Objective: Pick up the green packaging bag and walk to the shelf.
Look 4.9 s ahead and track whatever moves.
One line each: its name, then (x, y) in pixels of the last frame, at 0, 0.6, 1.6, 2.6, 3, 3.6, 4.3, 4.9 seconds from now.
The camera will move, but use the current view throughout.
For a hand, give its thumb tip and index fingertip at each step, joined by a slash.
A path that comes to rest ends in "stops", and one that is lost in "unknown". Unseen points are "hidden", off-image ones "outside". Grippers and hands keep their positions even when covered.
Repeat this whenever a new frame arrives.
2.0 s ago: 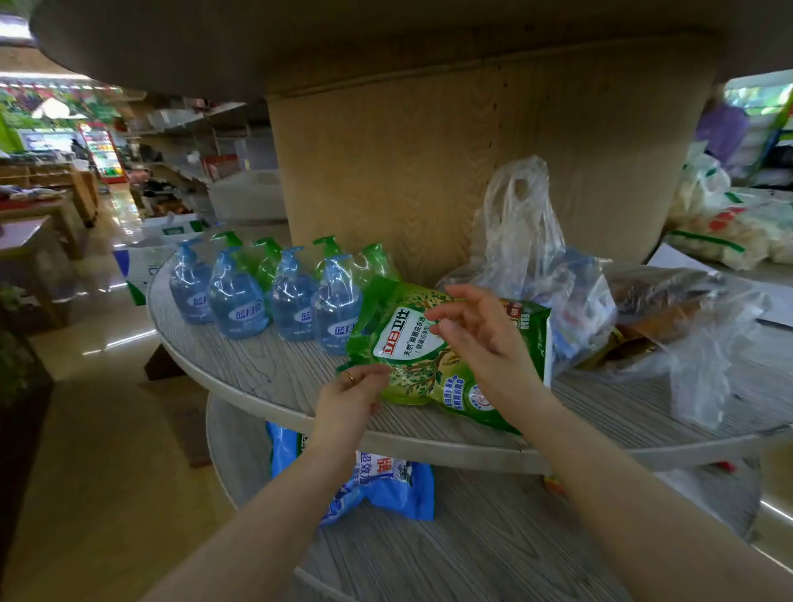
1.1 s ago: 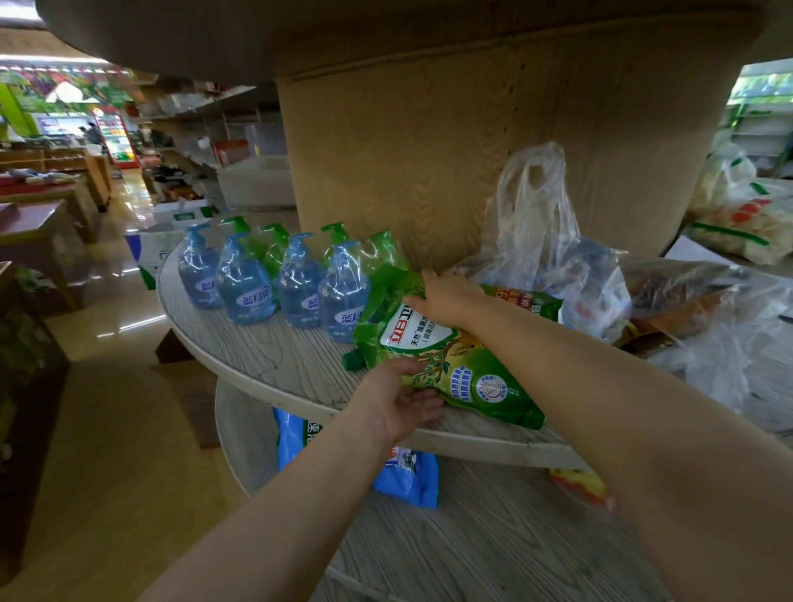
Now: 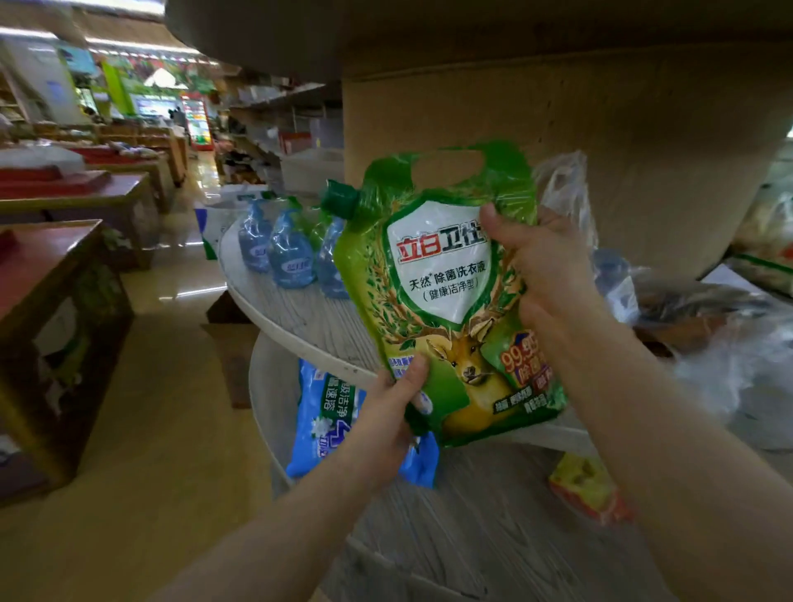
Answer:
green deer-print detergent pouch: (452, 298) (17, 384) hidden hidden hidden hidden hidden hidden
left hand: (430, 356)/(433, 356) (17, 415)/(31, 437) unknown
right hand: (469, 213)/(480, 206) (99, 299)/(133, 298) unknown

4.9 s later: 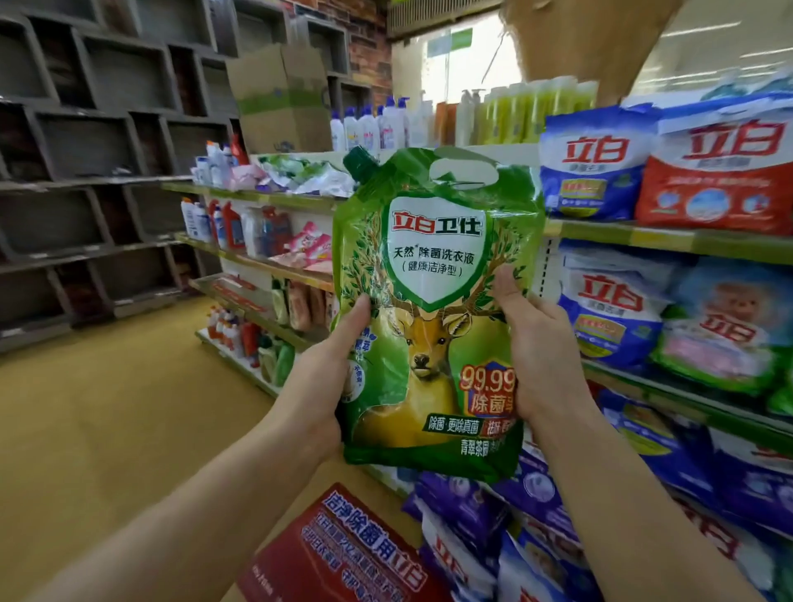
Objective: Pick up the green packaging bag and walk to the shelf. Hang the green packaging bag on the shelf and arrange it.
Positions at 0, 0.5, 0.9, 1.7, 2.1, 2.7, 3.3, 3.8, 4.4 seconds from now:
green deer-print detergent pouch: (434, 317) (392, 264) (374, 221) (450, 152) (485, 121) (506, 148) (508, 155) (507, 154) (454, 157)
left hand: (373, 298)/(401, 330) (372, 261)/(385, 283) (372, 217)/(384, 235) (447, 149)/(458, 166) (476, 124)/(485, 135) (492, 159)/(494, 160) (503, 169)/(505, 170) (503, 174)/(503, 178) (458, 178)/(459, 174)
right hand: (501, 266)/(499, 287) (439, 237)/(429, 252) (421, 204)/(418, 219) (485, 127)/(482, 143) (510, 98)/(520, 110) (534, 135)/(541, 145) (541, 144)/(542, 153) (536, 144)/(539, 162) (462, 167)/(466, 175)

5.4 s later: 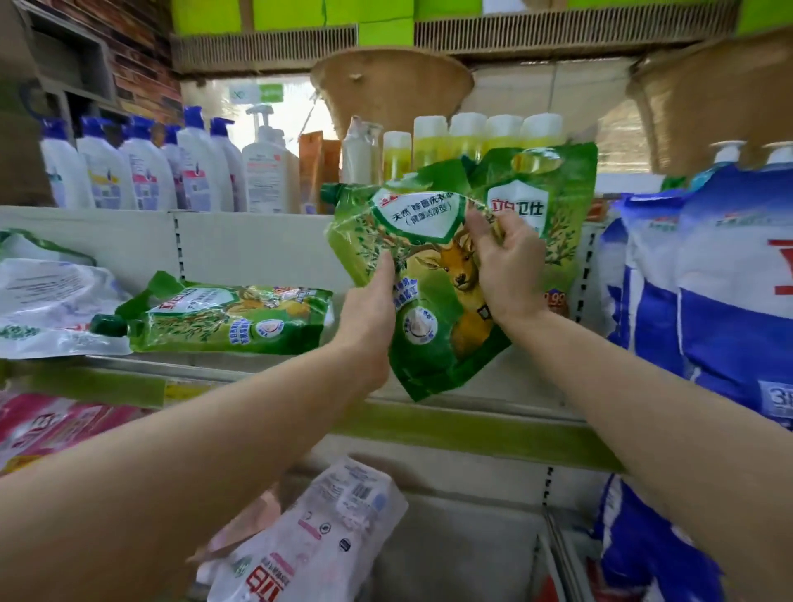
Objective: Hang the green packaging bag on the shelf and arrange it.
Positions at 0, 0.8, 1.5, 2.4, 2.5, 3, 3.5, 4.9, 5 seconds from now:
green deer-print detergent pouch: (428, 283) (530, 260) (545, 254) (477, 254) stops
green deer-print detergent pouch: (223, 317) (223, 317) (223, 317) (238, 320) (235, 321) (233, 306) (301, 274) (469, 253) (494, 260)
left hand: (391, 250)/(404, 283) (480, 246)/(482, 252) (446, 282)/(445, 285) (230, 312)/(233, 309) (228, 314)/(230, 309) (243, 310)/(238, 312) (280, 277)/(279, 307) (401, 214)/(390, 239) (427, 219)/(411, 237)
right hand: (468, 208)/(474, 244) (575, 231)/(591, 234) (570, 271)/(601, 233) (248, 280)/(258, 279) (238, 280)/(253, 280) (229, 259)/(251, 271) (299, 221)/(309, 247) (523, 232)/(539, 234) (548, 234)/(561, 236)

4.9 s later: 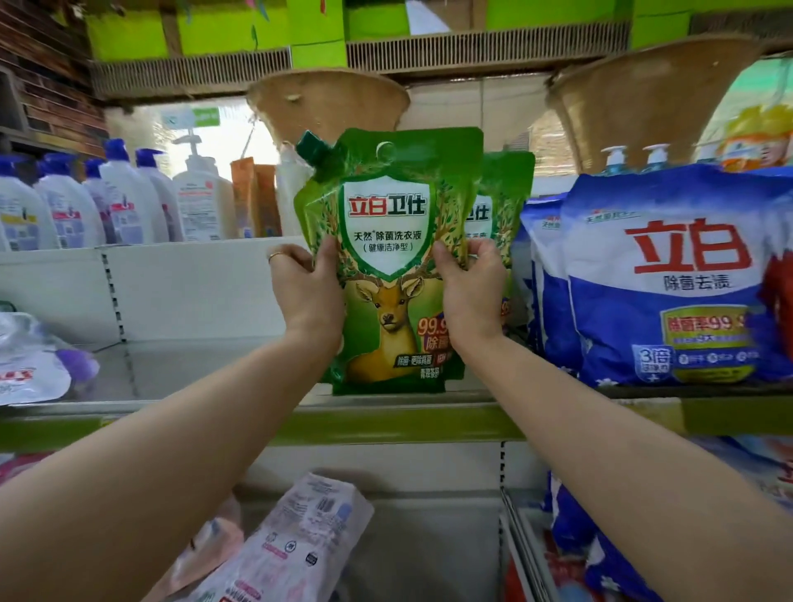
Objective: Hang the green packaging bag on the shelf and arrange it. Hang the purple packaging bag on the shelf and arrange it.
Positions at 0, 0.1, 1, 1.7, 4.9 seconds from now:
green deer-print detergent pouch: (390, 263) (414, 267) (480, 266) (475, 263) hidden
purple and white detergent pouch: (35, 366) (35, 366) (35, 366) (35, 366) (190, 277)
left hand: (322, 233)/(313, 257) (347, 236)/(333, 254) (413, 268)/(429, 296) (387, 276)/(414, 299) (97, 265)/(95, 269)
right hand: (433, 240)/(448, 241) (454, 240)/(467, 241) (531, 242)/(542, 242) (494, 286)/(495, 266) (193, 200)/(179, 201)

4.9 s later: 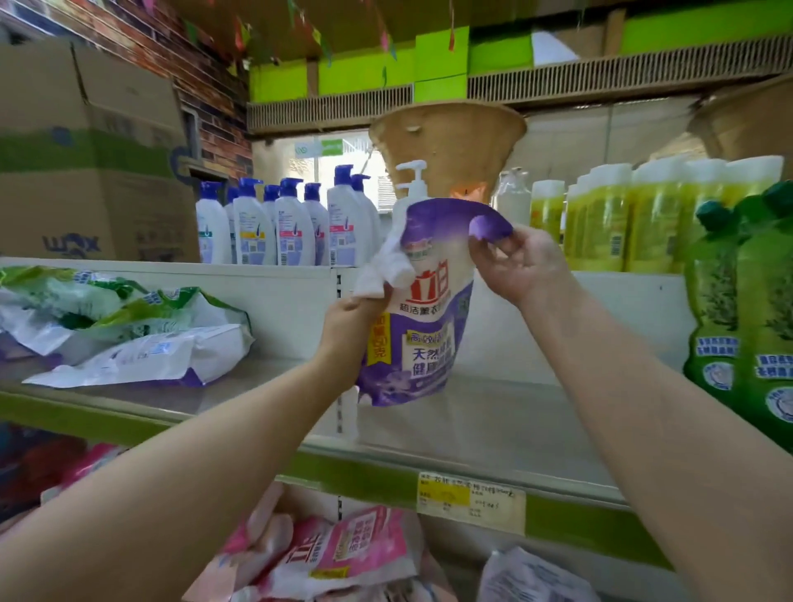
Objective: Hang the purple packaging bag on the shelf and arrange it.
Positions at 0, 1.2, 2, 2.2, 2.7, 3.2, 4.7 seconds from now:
purple and white detergent pouch: (419, 304) (453, 305) (443, 299) (442, 300) (446, 299) (441, 300) (437, 294)
green deer-print detergent pouch: (180, 310) (180, 310) (180, 310) (180, 310) (180, 310) (180, 310) (202, 314)
left hand: (390, 291)/(394, 296) (438, 340)/(435, 334) (396, 301)/(409, 329) (407, 305)/(402, 329) (427, 346)/(420, 336) (378, 340)/(367, 323) (152, 306)/(157, 308)
right hand: (488, 228)/(481, 228) (468, 378)/(478, 353) (456, 361)/(488, 346) (456, 362)/(490, 345) (464, 366)/(475, 353) (462, 305)/(476, 290) (179, 306)/(188, 288)

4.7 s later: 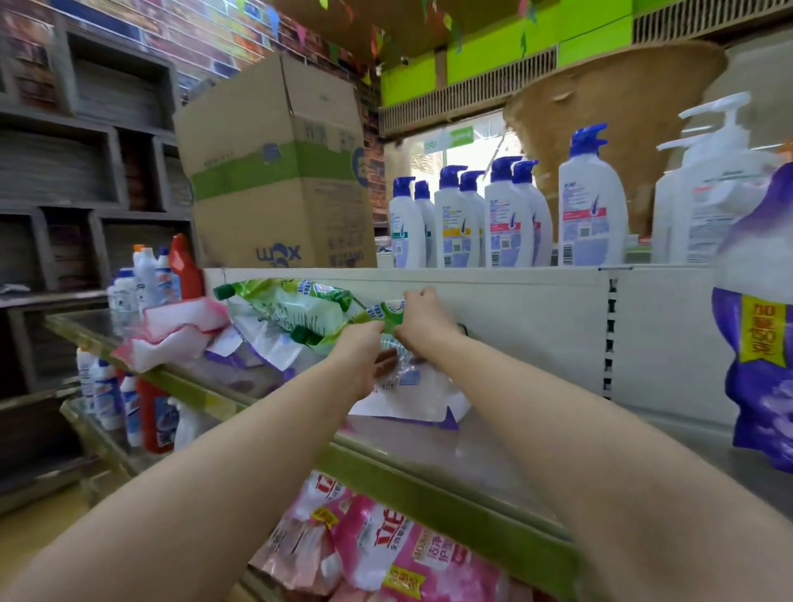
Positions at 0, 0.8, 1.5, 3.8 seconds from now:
green deer-print detergent pouch: (403, 325) (431, 322) (548, 335) outside
left hand: (385, 325)/(389, 327) (408, 307)/(421, 308) (598, 349)/(565, 310) outside
right hand: (405, 324)/(408, 301) (420, 336)/(404, 333) (611, 281)/(612, 316) outside

